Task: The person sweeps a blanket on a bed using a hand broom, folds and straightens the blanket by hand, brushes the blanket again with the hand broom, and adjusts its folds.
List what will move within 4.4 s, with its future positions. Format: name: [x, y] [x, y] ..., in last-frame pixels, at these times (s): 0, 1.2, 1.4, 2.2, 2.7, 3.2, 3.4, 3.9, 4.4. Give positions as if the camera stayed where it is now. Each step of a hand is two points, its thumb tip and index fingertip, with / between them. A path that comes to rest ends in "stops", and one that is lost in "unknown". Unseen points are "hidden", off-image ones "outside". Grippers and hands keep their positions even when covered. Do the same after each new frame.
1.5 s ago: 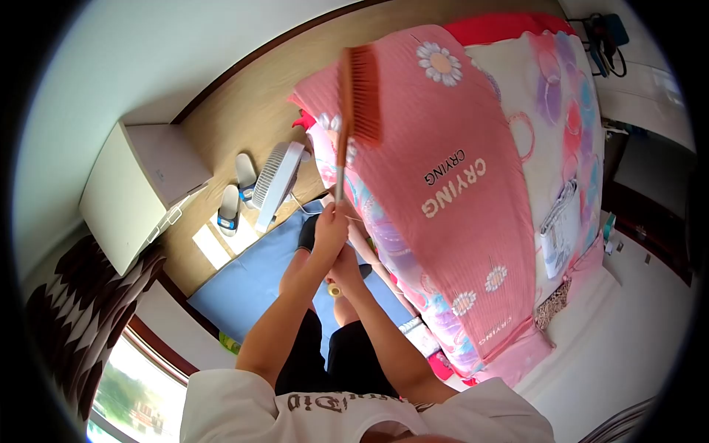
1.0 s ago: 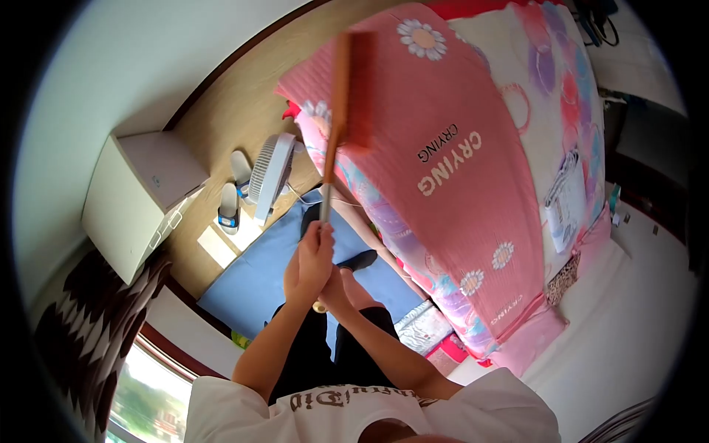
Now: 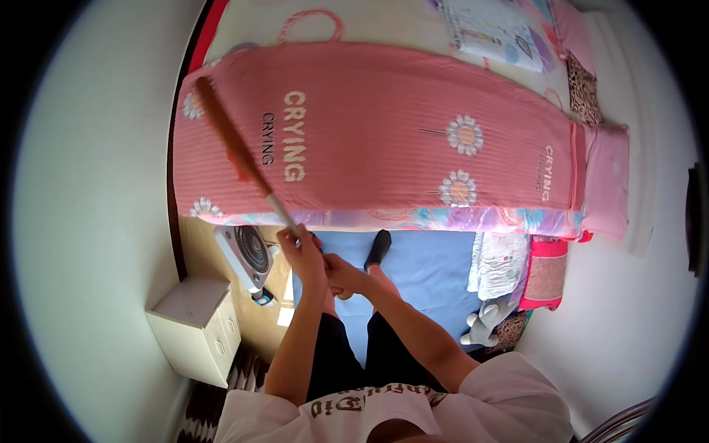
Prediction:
red-bristled hand broom: [264, 186] [329, 126] [305, 126] [373, 30] [382, 21] stops
pink daisy-print blanket: [371, 131] [371, 131] [371, 131] [371, 131] [371, 131] [371, 131] [329, 135] [304, 135] [345, 127]
left hand: [299, 226]/[300, 230] [362, 169]/[357, 164] [341, 167]/[336, 160] [302, 232]/[301, 228] [248, 236]/[247, 237] [178, 225]/[193, 227] [178, 206]/[195, 206] [154, 202]/[152, 196] [231, 198]/[232, 186]
right hand: [314, 280]/[312, 279] [372, 201]/[374, 207] [338, 198]/[345, 201] [392, 96]/[399, 96] [413, 95]/[427, 81] [329, 158]/[339, 139] [327, 157]/[339, 140] [325, 156]/[339, 139] [331, 157]/[345, 139]

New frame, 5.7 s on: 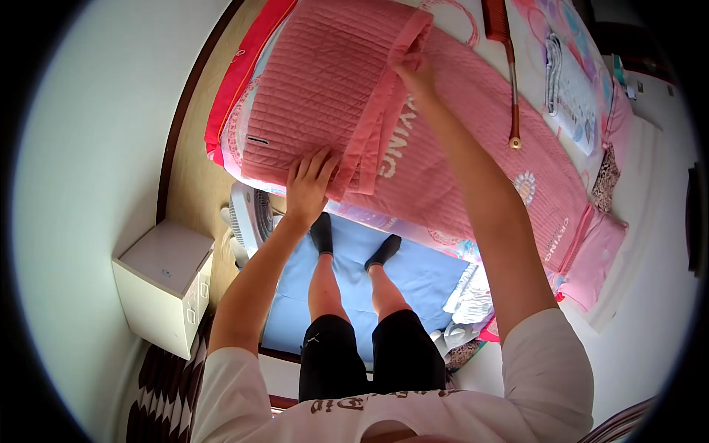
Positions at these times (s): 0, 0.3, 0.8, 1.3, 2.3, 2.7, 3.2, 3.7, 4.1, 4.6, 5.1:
red-bristled hand broom: [511, 55] [511, 55] [511, 55] [513, 59] [606, 74] stops
pink daisy-print blanket: [427, 150] [424, 148] [417, 132] [416, 129] [444, 157] [462, 158] [476, 161] [515, 139] [503, 126] [472, 129] [498, 156]
left hand: [328, 180]/[337, 157] [309, 172]/[316, 145] [142, 143]/[149, 143] [254, 174]/[259, 178] [210, 135]/[216, 134] [194, 150]/[201, 138] [177, 144]/[185, 139] [171, 21]/[174, 14] [186, 73]/[169, 57] [184, 105]/[167, 97] [194, 89]/[190, 86]
right hand: [393, 64]/[402, 62] [382, 53]/[400, 41] [441, 99]/[454, 85] [509, 129]/[522, 127] [514, 242]/[506, 240] [536, 250]/[534, 244] [546, 234]/[544, 230] [601, 188]/[601, 187] [575, 201]/[574, 196] [549, 202]/[549, 199] [564, 226]/[564, 226]

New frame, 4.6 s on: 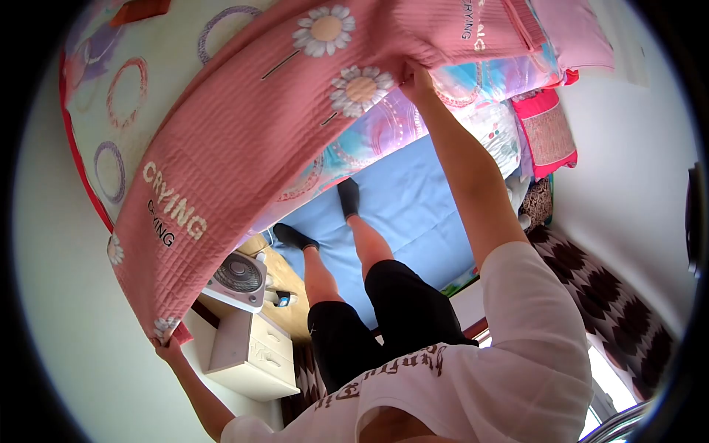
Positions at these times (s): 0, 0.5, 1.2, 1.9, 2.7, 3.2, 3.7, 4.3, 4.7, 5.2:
pink daisy-print blanket: [249, 127] [274, 128] outside [280, 76] [235, 112] [177, 188] [200, 221] [185, 198] [180, 206] [179, 209]
left hand: [157, 331]/[151, 332] [150, 342]/[149, 335] [127, 417]/[125, 400] [46, 263]/[53, 250] [164, 288]/[156, 299] [176, 300]/[172, 303] [185, 307]/[180, 307] [165, 280]/[165, 273] [165, 284]/[164, 280] [164, 288]/[165, 286]
right hand: [403, 60]/[401, 57] [443, 71]/[446, 68] unknown

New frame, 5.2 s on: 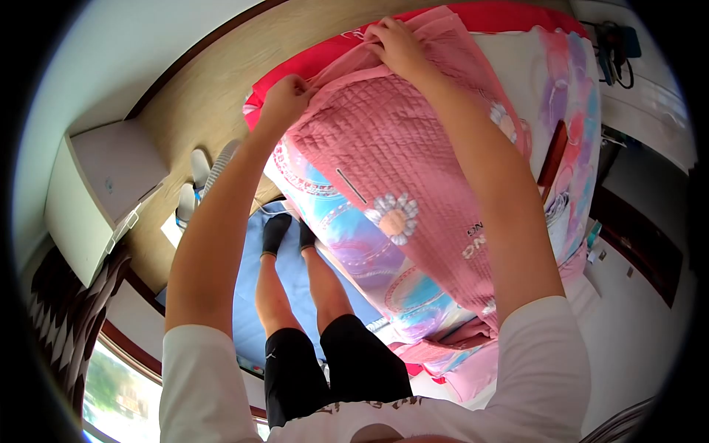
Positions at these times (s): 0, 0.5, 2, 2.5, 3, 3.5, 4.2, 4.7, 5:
pink daisy-print blanket: [443, 188] [456, 188] [428, 178] [472, 208] [477, 238] [487, 277] [490, 307] [490, 315] [493, 321]
left hand: [313, 89]/[306, 84] [317, 107]/[307, 110] [232, 74]/[219, 64] [371, 148]/[372, 115] [366, 154]/[376, 126] [414, 264]/[422, 251] [439, 352]/[439, 346] [441, 371]/[436, 362] [441, 400]/[446, 389]
right hand: [368, 44]/[369, 36] [467, 43]/[475, 38] outside [440, 187]/[457, 171] [452, 259]/[469, 254] [452, 279]/[465, 272] [449, 356]/[450, 356] [455, 372]/[454, 367] [461, 378]/[461, 373]

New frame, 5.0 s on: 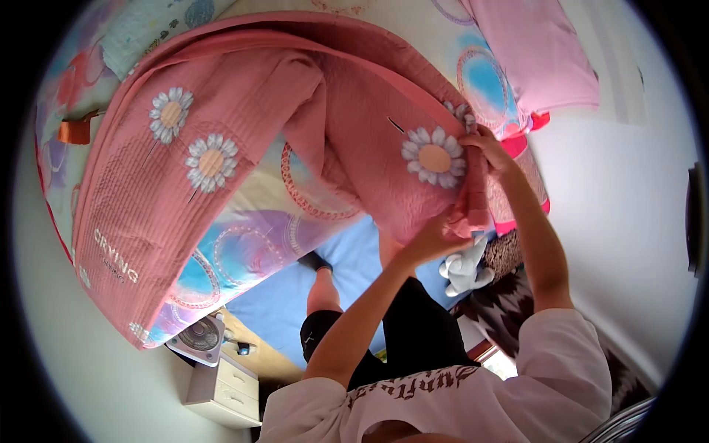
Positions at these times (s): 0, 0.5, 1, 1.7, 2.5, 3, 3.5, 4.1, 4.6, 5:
pink daisy-print blanket: [233, 105] [263, 97] [284, 81] [345, 61] [342, 65] [254, 101] [320, 79] [307, 98] [288, 123] [337, 101]
left hand: [472, 245]/[463, 201] [302, 137]/[296, 145] [255, 136]/[263, 113] [361, 15]/outside outside [237, 158]/[259, 142] [263, 205]/[258, 203] [283, 213]/[291, 208] [305, 184]/[305, 185] [457, 145]/[451, 146]
right hand: [462, 139]/[458, 128] outside [493, 50]/[498, 30] [488, 13]/[491, 13] [489, 10]/[497, 13] [487, 9]/[493, 10] outside outside outside outside

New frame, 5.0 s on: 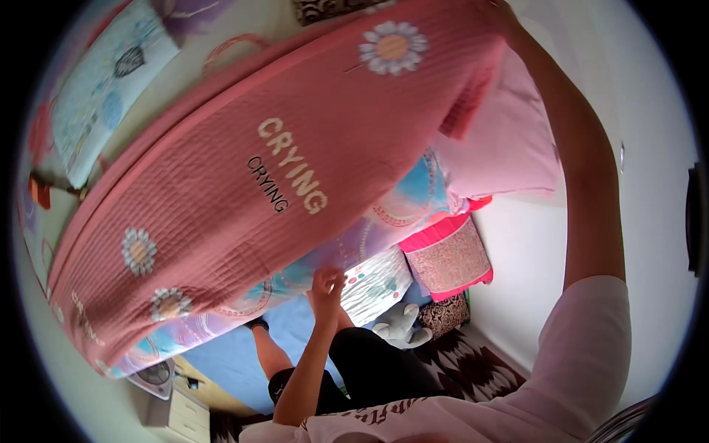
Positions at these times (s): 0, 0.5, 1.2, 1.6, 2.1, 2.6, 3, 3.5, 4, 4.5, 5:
pink daisy-print blanket: [244, 194] [245, 190] [231, 193] [422, 229] [406, 216] [400, 211] [360, 204] [305, 222] [229, 216] [158, 286] [160, 293]
left hand: [335, 272]/[333, 268] [333, 99]/[330, 103] [334, 130]/[325, 133] [279, 19]/[290, 30] unknown
right hand: [470, 1]/outside [333, 143]/[333, 113] [418, 106]/[409, 80] [495, 265]/[485, 246] unknown

